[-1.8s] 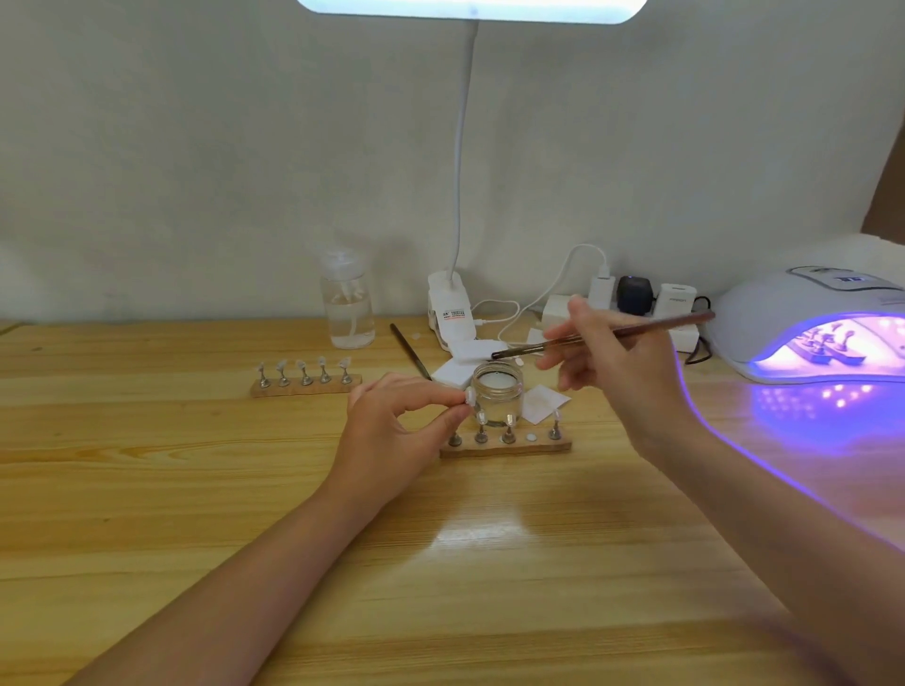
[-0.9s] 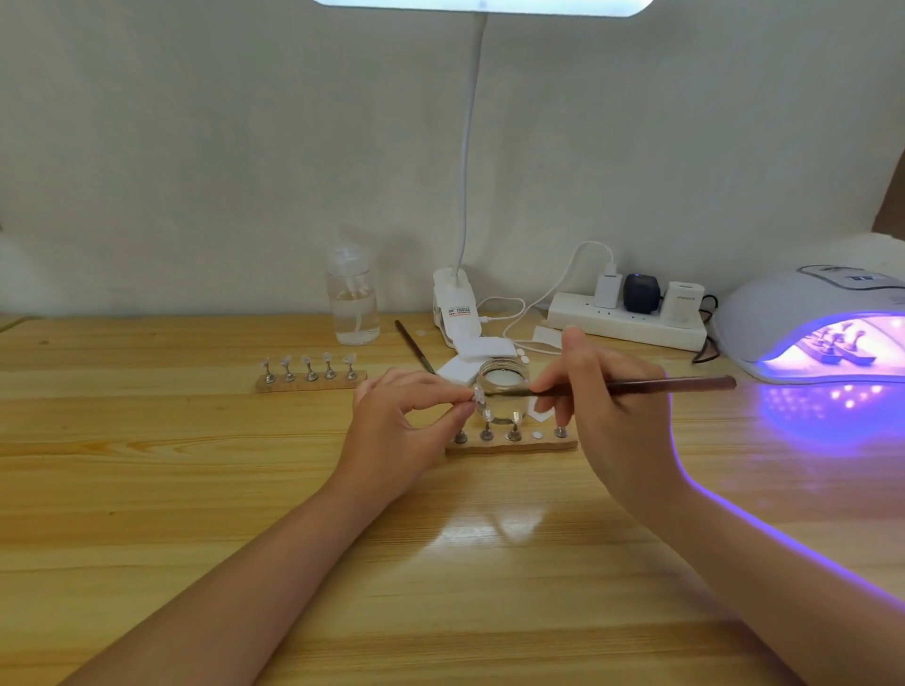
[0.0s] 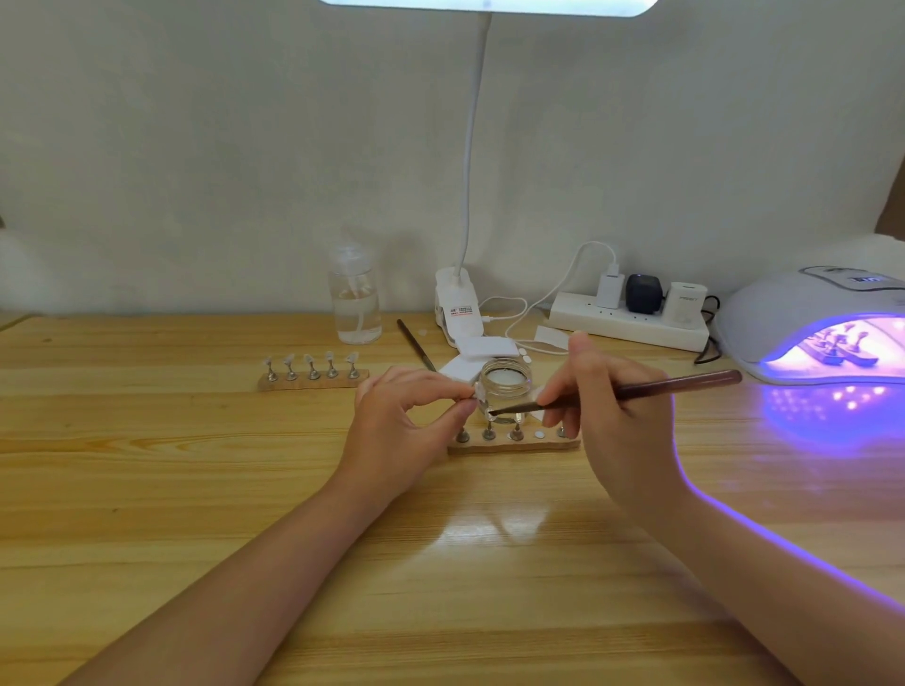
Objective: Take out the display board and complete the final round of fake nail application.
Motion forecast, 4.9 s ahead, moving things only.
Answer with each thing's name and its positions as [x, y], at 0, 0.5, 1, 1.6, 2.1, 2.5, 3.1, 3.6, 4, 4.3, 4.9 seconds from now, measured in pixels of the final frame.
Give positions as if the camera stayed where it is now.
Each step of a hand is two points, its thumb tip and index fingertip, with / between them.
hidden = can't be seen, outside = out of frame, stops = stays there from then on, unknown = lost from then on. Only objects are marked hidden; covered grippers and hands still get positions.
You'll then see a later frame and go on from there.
brown-handled nail brush: [617, 393] [596, 403] [600, 410] [633, 386] [549, 402] [591, 379] [603, 408] [626, 404] [619, 386] [569, 415] [566, 320]
metal stand with fake nail: [479, 395] [478, 398] [478, 401] [479, 397] [487, 403] [526, 381] [545, 426] stops
metal stand with fake nail: [563, 431] [563, 431] [563, 431] [563, 431] [563, 431] [563, 431] [563, 431] [571, 424] [552, 397] [505, 412] [474, 388]
left hand: [482, 403]/[485, 382] [482, 403]/[477, 395] [482, 406]/[480, 395] [479, 401]/[483, 393] [490, 414]/[493, 375] [503, 431]/[493, 377] [494, 441]/[483, 396] [491, 440]/[483, 396] [520, 428]/[507, 393] [508, 420]/[512, 409] [472, 396]/[482, 388]
right hand: [564, 328]/[535, 396] [547, 347]/[516, 386] [549, 351]/[515, 408] [620, 317]/[535, 341] [474, 422]/[487, 382] [517, 386]/[528, 362] [539, 428]/[548, 392] [562, 421]/[573, 398] [544, 394]/[559, 371] [499, 424]/[507, 398] [517, 295]/[510, 341]

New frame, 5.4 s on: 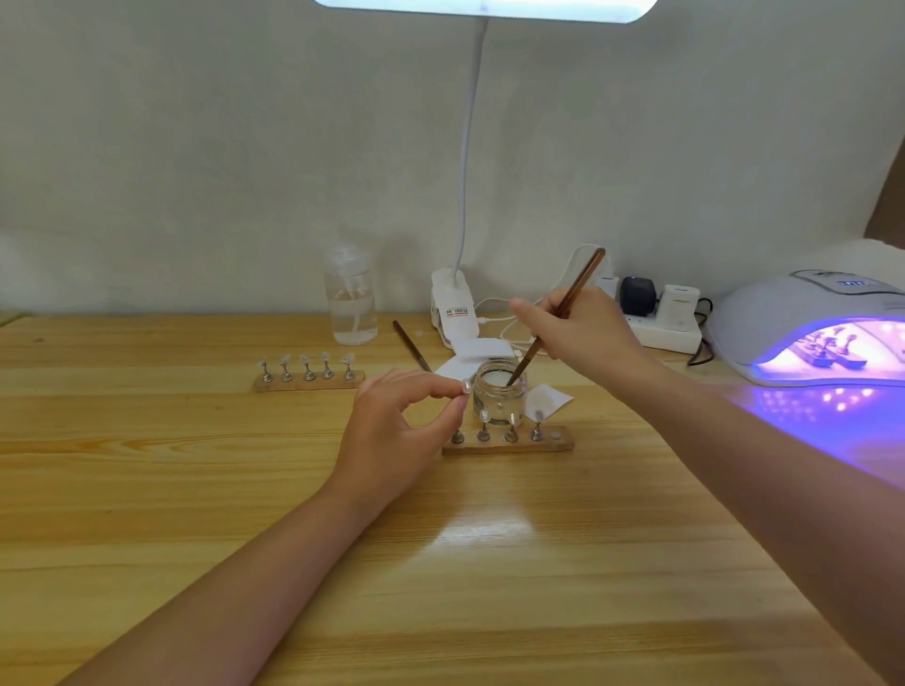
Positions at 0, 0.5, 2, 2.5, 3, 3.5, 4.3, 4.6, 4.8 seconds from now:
brown-handled nail brush: [557, 317] [607, 301] [596, 413] [623, 405] [592, 426] [601, 414] [561, 406] [558, 409] [555, 416]
metal stand with fake nail: [468, 390] [467, 389] [471, 398] [474, 396] [473, 399] [475, 399] [484, 404] stops
left hand: [466, 400]/[474, 391] [464, 397]/[476, 385] [467, 404]/[481, 389] [470, 403]/[478, 387] [473, 403]/[476, 388] [473, 401]/[478, 390] [478, 412]/[498, 394] [480, 418]/[503, 398] [485, 419]/[503, 399]
right hand: [510, 294]/[533, 339] [571, 273]/[578, 312] [550, 352]/[512, 407] [577, 338]/[537, 393] [548, 363]/[507, 410] [553, 339]/[515, 398] [488, 414]/[493, 370] [482, 414]/[492, 379] [479, 418]/[493, 389]

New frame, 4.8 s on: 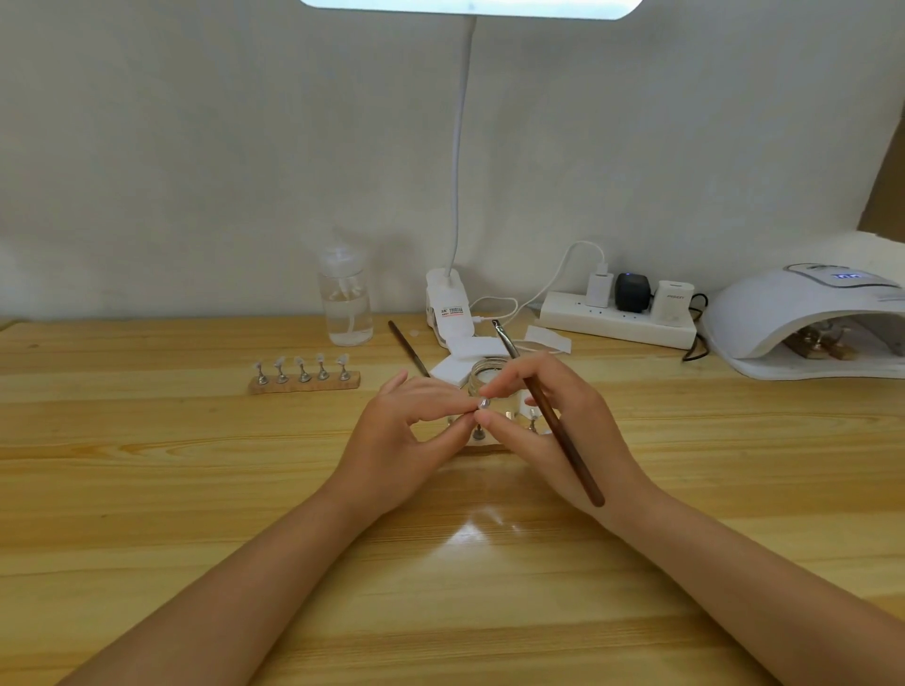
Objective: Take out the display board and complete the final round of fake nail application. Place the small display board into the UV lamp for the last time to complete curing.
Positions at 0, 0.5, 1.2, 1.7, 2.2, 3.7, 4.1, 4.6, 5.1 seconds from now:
brown-handled nail brush: [549, 413] [621, 382] [641, 397] [583, 444] [558, 430] stops
wooden nail display board: [493, 441] [493, 441] [503, 425] [486, 384] [534, 364] [881, 364] [831, 341] [854, 322] [854, 322]
metal stand with fake nail: [533, 420] [533, 420] [533, 411] [515, 361] [572, 346] hidden hidden hidden hidden
metal stand with fake nail: [482, 405] [549, 394] [553, 412] [532, 359] [580, 350] [902, 379] hidden hidden hidden
left hand: [479, 417]/[496, 397] [493, 436]/[468, 366] [477, 432]/[467, 391] [464, 399]/[438, 361] [502, 384]/[476, 337] [749, 325]/[776, 298] [741, 332]/[774, 301] stops
right hand: [473, 417]/[485, 388] [540, 384]/[554, 367] [605, 355]/[561, 365] [564, 416]/[528, 408] [609, 381]/[582, 369] [883, 382]/[887, 366] [780, 337]/[812, 360] [812, 339]/[855, 356] [852, 252]/[815, 269]

